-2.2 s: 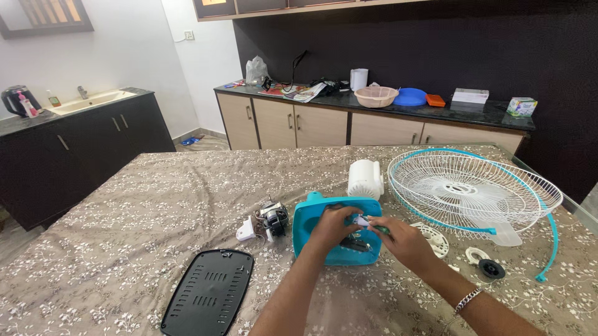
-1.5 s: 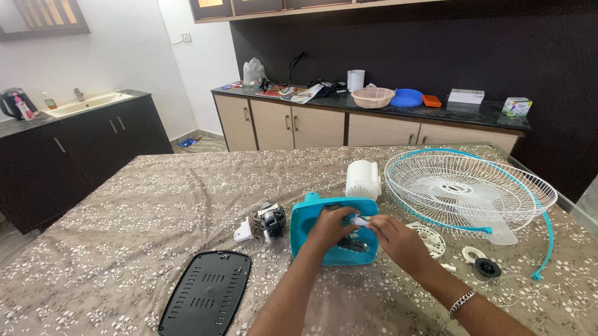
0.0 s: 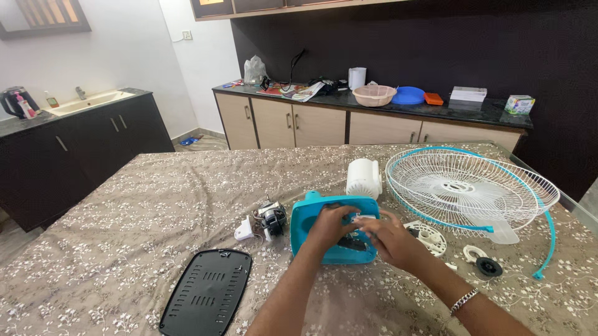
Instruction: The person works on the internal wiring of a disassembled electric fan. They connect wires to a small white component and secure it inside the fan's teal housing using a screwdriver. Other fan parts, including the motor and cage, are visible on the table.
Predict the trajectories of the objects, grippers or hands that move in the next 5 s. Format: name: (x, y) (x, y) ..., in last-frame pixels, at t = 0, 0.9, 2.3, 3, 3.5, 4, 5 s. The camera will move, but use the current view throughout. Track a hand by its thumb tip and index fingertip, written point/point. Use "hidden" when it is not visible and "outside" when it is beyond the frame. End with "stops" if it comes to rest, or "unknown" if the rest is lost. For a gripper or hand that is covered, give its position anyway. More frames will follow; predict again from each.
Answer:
white cylindrical capacitor: (363, 218) (361, 219) (360, 223) (341, 225) (335, 246) (322, 243) (324, 231)
black switch block: (352, 244) (352, 244) (356, 258) (357, 251) (366, 228) (357, 230) (352, 230)
green-handled screwdriver: hidden hidden (377, 257) (377, 245) (382, 220) (369, 223) (360, 230)
left hand: (357, 226)/(358, 209) (357, 229)/(358, 210) (361, 236)/(348, 222) (341, 233)/(335, 234) (341, 252)/(329, 234) (328, 246)/(322, 237) (331, 236)/(326, 226)
right hand: (368, 238)/(361, 228) (363, 244)/(362, 237) (362, 267)/(364, 245) (368, 246)/(365, 241) (372, 219)/(370, 215) (360, 224)/(360, 219) (347, 240)/(353, 217)

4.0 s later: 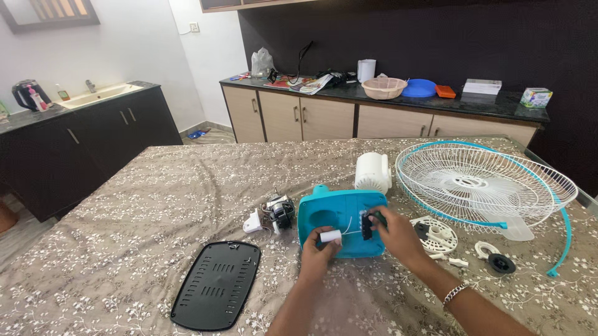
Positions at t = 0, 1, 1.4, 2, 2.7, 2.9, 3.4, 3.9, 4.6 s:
white cylindrical capacitor: (331, 237) (333, 225) (328, 228) (328, 231) (332, 230) stops
green-handled screwdriver: (379, 217) (370, 225) (372, 225) (374, 226) (376, 223) (377, 224) (375, 229) (382, 234) (380, 242)
left hand: (336, 240)/(331, 231) (340, 230)/(335, 220) (339, 233)/(331, 223) (337, 234)/(331, 223) (341, 235)/(336, 224) stops
right hand: (370, 219)/(370, 214) (357, 235)/(362, 212) (361, 232)/(366, 213) (365, 228)/(364, 214) (369, 225)/(367, 212) (369, 225)/(368, 212) (365, 226)/(367, 214) (370, 238)/(377, 224) (371, 244)/(375, 239)

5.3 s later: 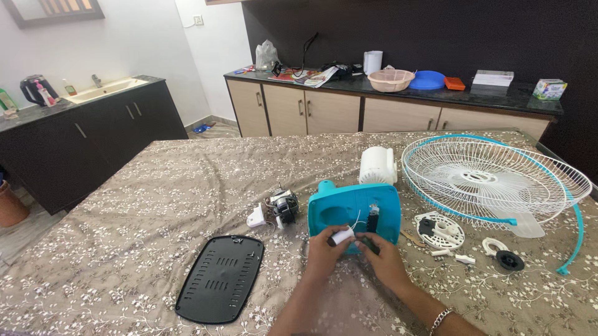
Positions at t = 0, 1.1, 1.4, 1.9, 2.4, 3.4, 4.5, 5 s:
white cylindrical capacitor: (342, 236) (339, 228) (340, 228) (338, 228) (340, 229) (339, 224) (349, 226) (344, 222)
green-handled screwdriver: (368, 245) (380, 247) (385, 234) (382, 235) (381, 240) (391, 230) (398, 222) (392, 221)
left hand: (352, 241)/(347, 229) (350, 233)/(342, 220) (350, 232)/(341, 219) (348, 231)/(343, 220) (350, 232)/(342, 223) (346, 227)/(341, 217) (357, 230)/(352, 219) (352, 225)/(345, 216)
right hand: (358, 245)/(358, 237) (396, 233)/(376, 237) (382, 236)/(380, 235) (374, 235)/(373, 236) (372, 241)/(368, 240) (372, 233)/(386, 229) (386, 222)/(390, 220) (382, 218)/(384, 218)

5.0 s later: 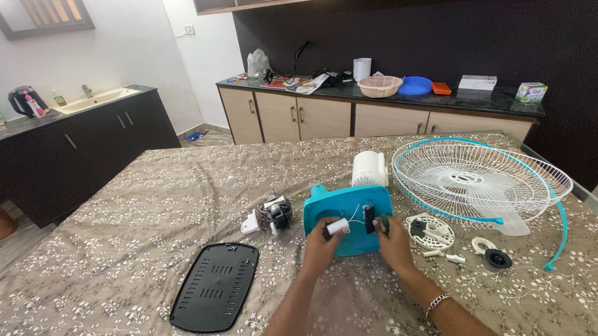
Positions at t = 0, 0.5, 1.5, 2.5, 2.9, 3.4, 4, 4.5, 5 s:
white cylindrical capacitor: (337, 227) (338, 223) (346, 235) (346, 243) (347, 244) (347, 243) (344, 241) (336, 223) (336, 222)
green-handled screwdriver: (384, 224) (371, 232) (364, 239) (370, 243) (373, 244) (369, 246) (374, 241) stops
left hand: (345, 229)/(338, 221) (341, 226)/(335, 217) (319, 271)/(312, 262) (354, 247)/(355, 240) (353, 243)/(353, 238) (353, 252)/(344, 243) (347, 245)/(337, 229) (341, 229)/(334, 218) (340, 226)/(333, 216)
right hand: (374, 222)/(376, 221) (357, 233)/(366, 226) (353, 243)/(354, 228) (362, 243)/(361, 241) (360, 243)/(357, 243) (358, 252)/(358, 250) (362, 248)/(364, 246) (366, 245)/(362, 241) (365, 240)/(363, 237)

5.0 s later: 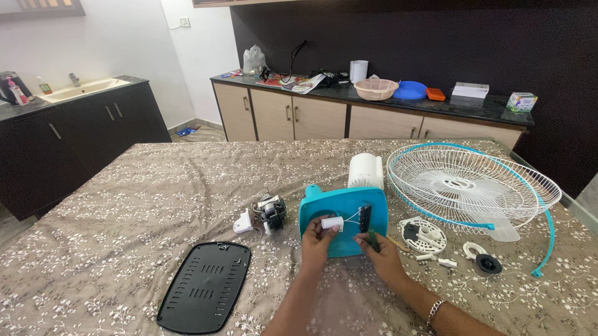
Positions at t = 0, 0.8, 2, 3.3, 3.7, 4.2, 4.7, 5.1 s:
white cylindrical capacitor: (332, 223) (342, 232) (343, 236) (337, 237) (336, 233) (331, 233) stops
green-handled screwdriver: (373, 241) (370, 240) (368, 240) (362, 242) (375, 240) (373, 244) (376, 245) (358, 241)
left hand: (335, 227)/(329, 217) (347, 238)/(337, 230) (350, 241)/(342, 230) (348, 242)/(343, 229) (345, 236)/(340, 221) (339, 236)/(336, 225) (335, 234)/(329, 223) (337, 234)/(330, 226)
right hand: (360, 242)/(358, 238) (359, 240)/(358, 236) (355, 241)/(358, 236) (352, 247)/(352, 242) (374, 234)/(361, 238) (358, 240)/(357, 240) (368, 236)/(355, 230) (352, 238)/(346, 227)

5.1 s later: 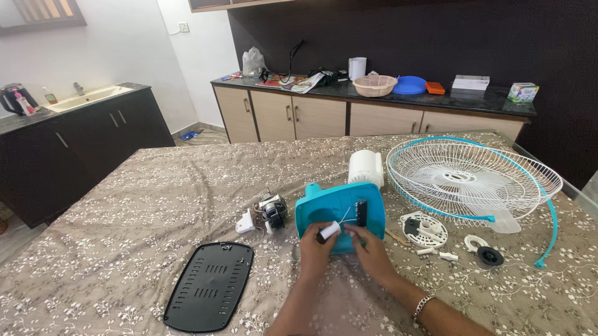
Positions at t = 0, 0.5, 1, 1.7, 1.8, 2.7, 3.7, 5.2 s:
white cylindrical capacitor: (329, 231) (335, 229) (334, 231) (332, 229) (333, 230) (334, 227) (338, 223) (337, 229)
left hand: (337, 233)/(330, 225) (335, 235)/(332, 226) (332, 236)/(320, 223) (334, 237)/(324, 227) (335, 235)/(325, 227) (336, 235)/(325, 225) (320, 235)/(324, 220) (313, 236)/(315, 215)

